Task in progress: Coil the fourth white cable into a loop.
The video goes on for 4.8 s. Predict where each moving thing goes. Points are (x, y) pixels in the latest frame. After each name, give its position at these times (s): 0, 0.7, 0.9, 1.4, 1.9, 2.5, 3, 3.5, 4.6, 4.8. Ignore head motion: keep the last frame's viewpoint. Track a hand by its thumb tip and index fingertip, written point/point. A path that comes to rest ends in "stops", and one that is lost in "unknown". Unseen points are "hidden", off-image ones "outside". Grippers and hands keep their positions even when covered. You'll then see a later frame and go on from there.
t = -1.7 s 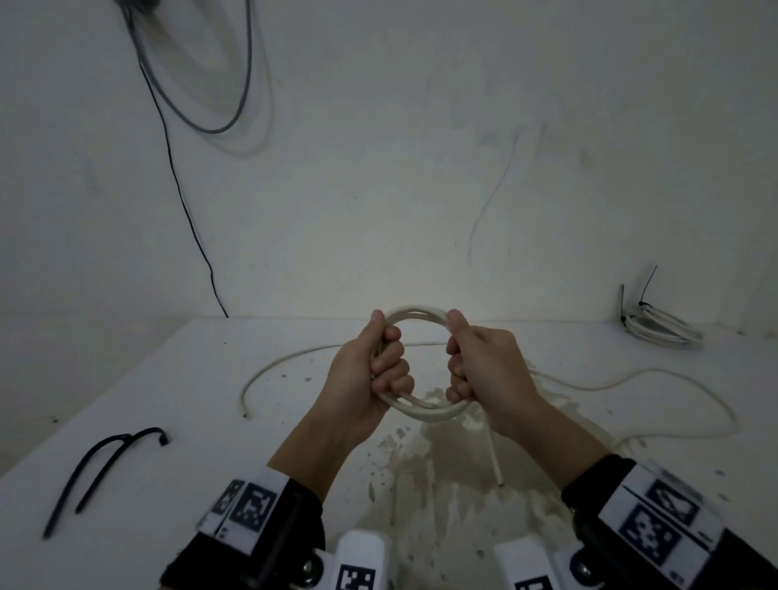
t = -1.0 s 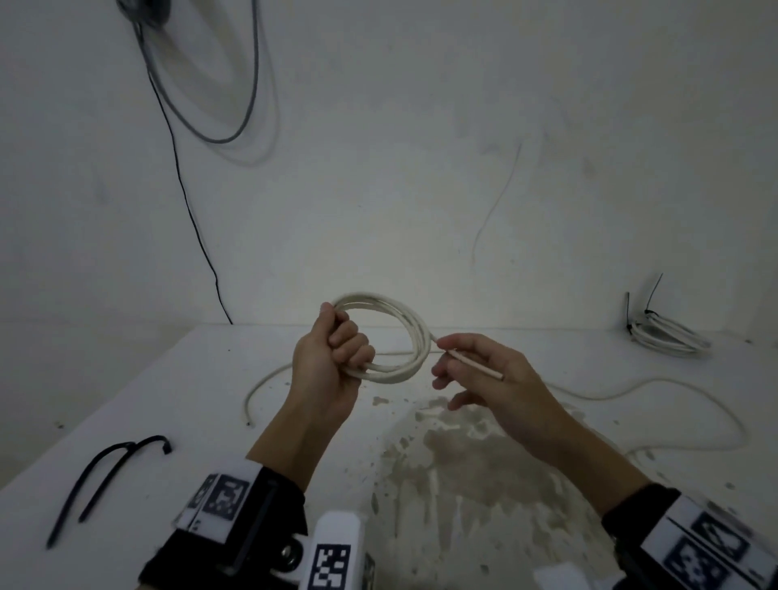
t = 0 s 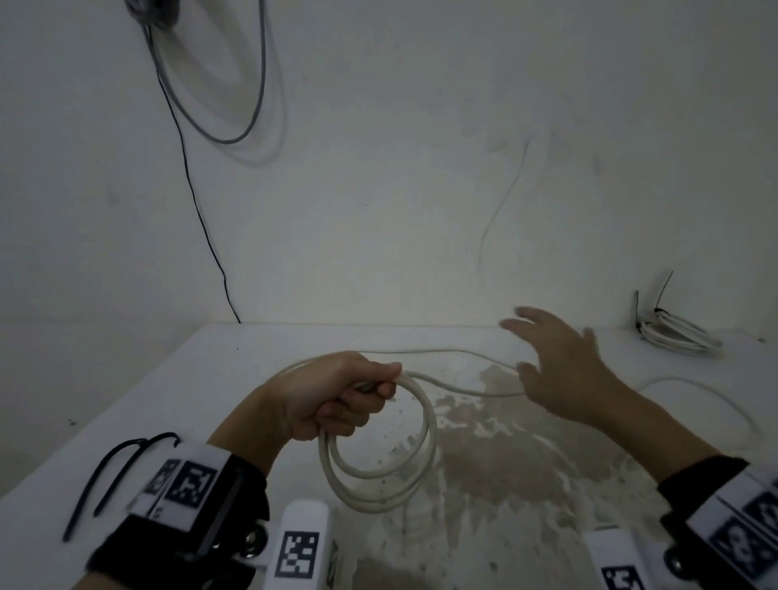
white cable: (378, 443) (426, 402) (430, 366) (432, 360) (436, 373) (448, 423) (451, 415) (318, 292) (410, 352) (410, 350)
left hand: (403, 364)/(383, 390) (390, 291)/(445, 356) (376, 308)/(445, 331) (375, 303)/(383, 360) (388, 300)/(370, 349) (428, 339)/(397, 378) (442, 319)/(423, 363) (268, 265)/(286, 284) (380, 307)/(388, 336) (384, 319)/(400, 327)
right hand: (512, 366)/(494, 326) (439, 325)/(420, 336) (465, 305)/(442, 312) (469, 308)/(446, 316) (447, 320)/(434, 340) (435, 356)/(419, 364) (434, 346)/(443, 354) (473, 377)/(460, 394) (443, 304)/(439, 340) (445, 303)/(440, 337)

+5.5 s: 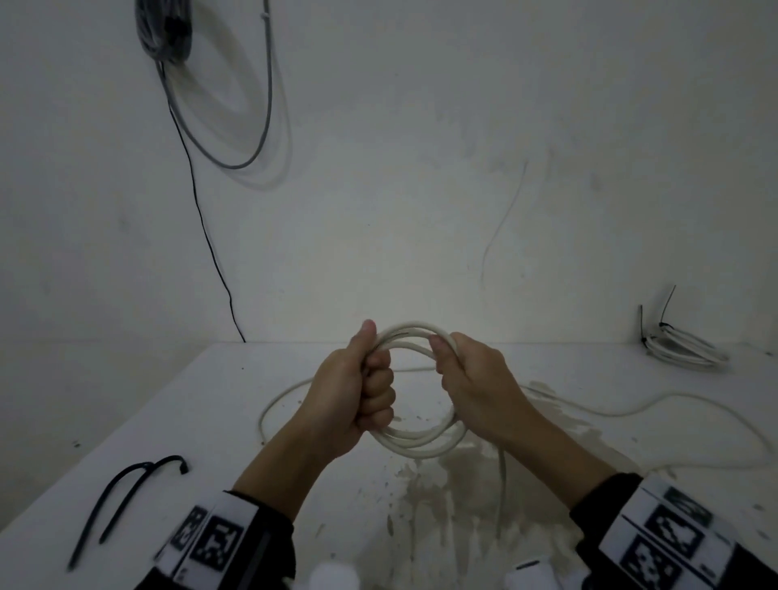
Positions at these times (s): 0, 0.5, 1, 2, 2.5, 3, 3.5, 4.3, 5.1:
white cable: (417, 389) (347, 333) (378, 344) (439, 408) (437, 421) (436, 422) (416, 448) (388, 490) (321, 476)
left hand: (364, 315)/(363, 365) (287, 299)/(312, 329) (331, 315)/(371, 343) (396, 372)/(397, 392) (391, 366)/(393, 405) (381, 335)/(413, 394) (366, 327)/(429, 405) (354, 315)/(391, 415) (287, 391)/(275, 434)
right hand: (429, 333)/(437, 371) (421, 405)/(381, 401) (384, 393)/(397, 395) (451, 343)/(459, 370) (435, 354)/(411, 353) (442, 351)/(424, 374) (425, 362)/(404, 355) (348, 391)/(379, 434) (307, 385)/(323, 424)

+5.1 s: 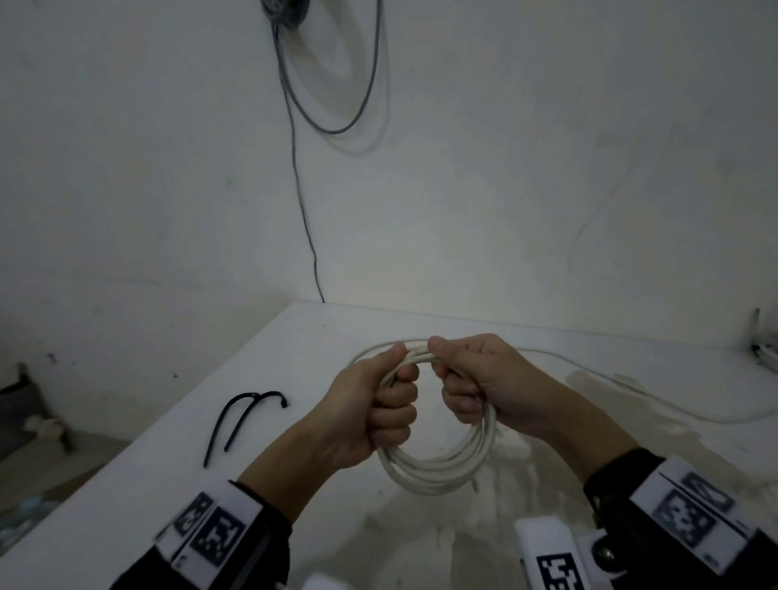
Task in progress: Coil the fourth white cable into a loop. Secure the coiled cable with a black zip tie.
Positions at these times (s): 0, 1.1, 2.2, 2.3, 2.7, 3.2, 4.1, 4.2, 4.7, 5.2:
white cable: (436, 422) (302, 469) (490, 467) (489, 468) (479, 458) (486, 445) (540, 422) (541, 421) (538, 423) (522, 425)
black zip tie: (249, 409) (305, 395) (514, 419) (521, 429) (510, 429) (511, 399) (551, 374) (552, 374) (555, 379) (557, 382)
left hand: (405, 342)/(398, 377) (312, 389)/(295, 427) (505, 377)/(479, 416) (518, 383)/(487, 422) (517, 395)/(492, 414) (507, 367)/(513, 420) (503, 336)/(537, 375) (506, 334)/(539, 375) (514, 338)/(538, 383) (523, 352)/(523, 401)
right hand: (424, 339)/(438, 376) (338, 390)/(329, 398) (541, 354)/(520, 370) (538, 357)/(519, 372) (530, 358)/(510, 375) (529, 348)/(504, 355) (546, 341)/(534, 347) (546, 340)/(531, 336) (547, 343)/(535, 325) (549, 349)/(535, 328)

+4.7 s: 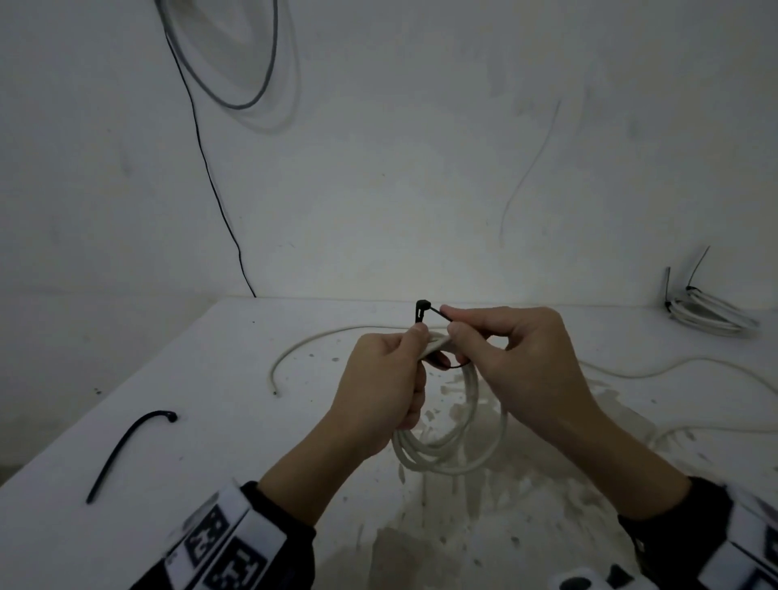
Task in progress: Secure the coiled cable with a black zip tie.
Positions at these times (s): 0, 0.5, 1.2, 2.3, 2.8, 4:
white cable: (447, 408) (433, 411) (430, 404) (431, 409) (428, 394) (431, 415)
black zip tie: (447, 364) (451, 366) (448, 369) (450, 375) (447, 360) (447, 325)
left hand: (420, 321)/(447, 366) (431, 335)/(433, 386) (422, 325)/(414, 375) (428, 333)/(419, 379) (434, 335)/(425, 374) (439, 334)/(438, 387)
right hand: (451, 323)/(436, 305) (455, 329)/(438, 308) (457, 322)/(439, 326) (457, 331)/(441, 325) (444, 336)/(443, 348) (449, 271)/(446, 278)

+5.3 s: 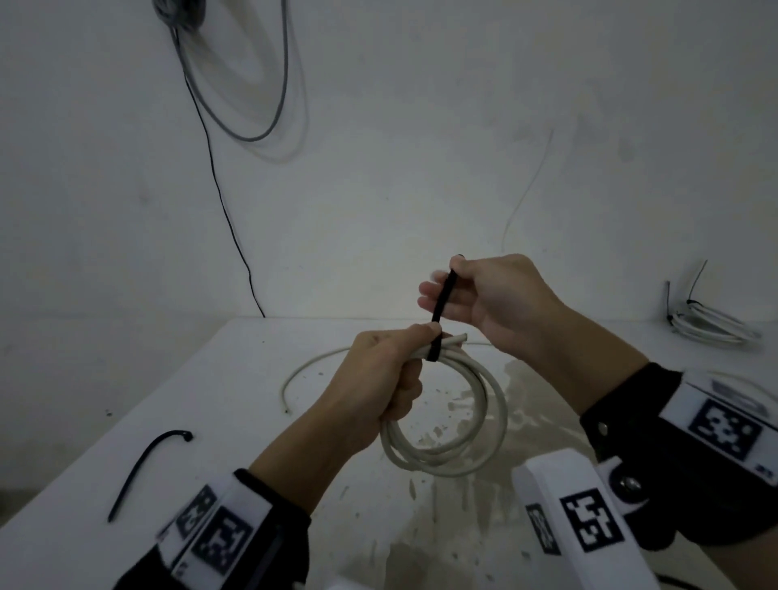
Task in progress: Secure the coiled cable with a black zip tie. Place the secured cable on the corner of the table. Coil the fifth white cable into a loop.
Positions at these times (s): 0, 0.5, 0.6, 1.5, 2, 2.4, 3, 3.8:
white cable: (442, 409) (462, 408) (461, 401) (437, 366) (485, 349) hidden hidden (698, 311)
black zip tie: (440, 310) (455, 322) (450, 304) (440, 308) (508, 302) hidden hidden (671, 293)
left hand: (435, 327)/(456, 353) (452, 324)/(474, 341) (442, 317)/(450, 336) (370, 299)/(398, 351) (428, 288)/(460, 316) unknown
right hand: (450, 261)/(440, 268) (474, 283)/(463, 260) (457, 263)/(446, 271) (490, 300)/(471, 353) (531, 354)/(515, 359) unknown

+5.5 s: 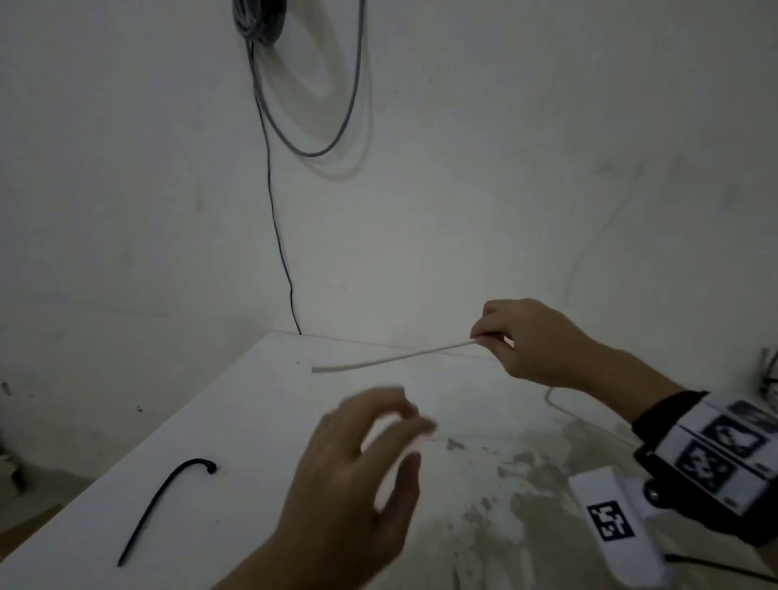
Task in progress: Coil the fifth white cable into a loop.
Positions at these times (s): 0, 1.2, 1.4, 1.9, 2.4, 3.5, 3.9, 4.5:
white cable: hidden (492, 432) (416, 366) (548, 484) (576, 414) (572, 445) (582, 428) (582, 398)

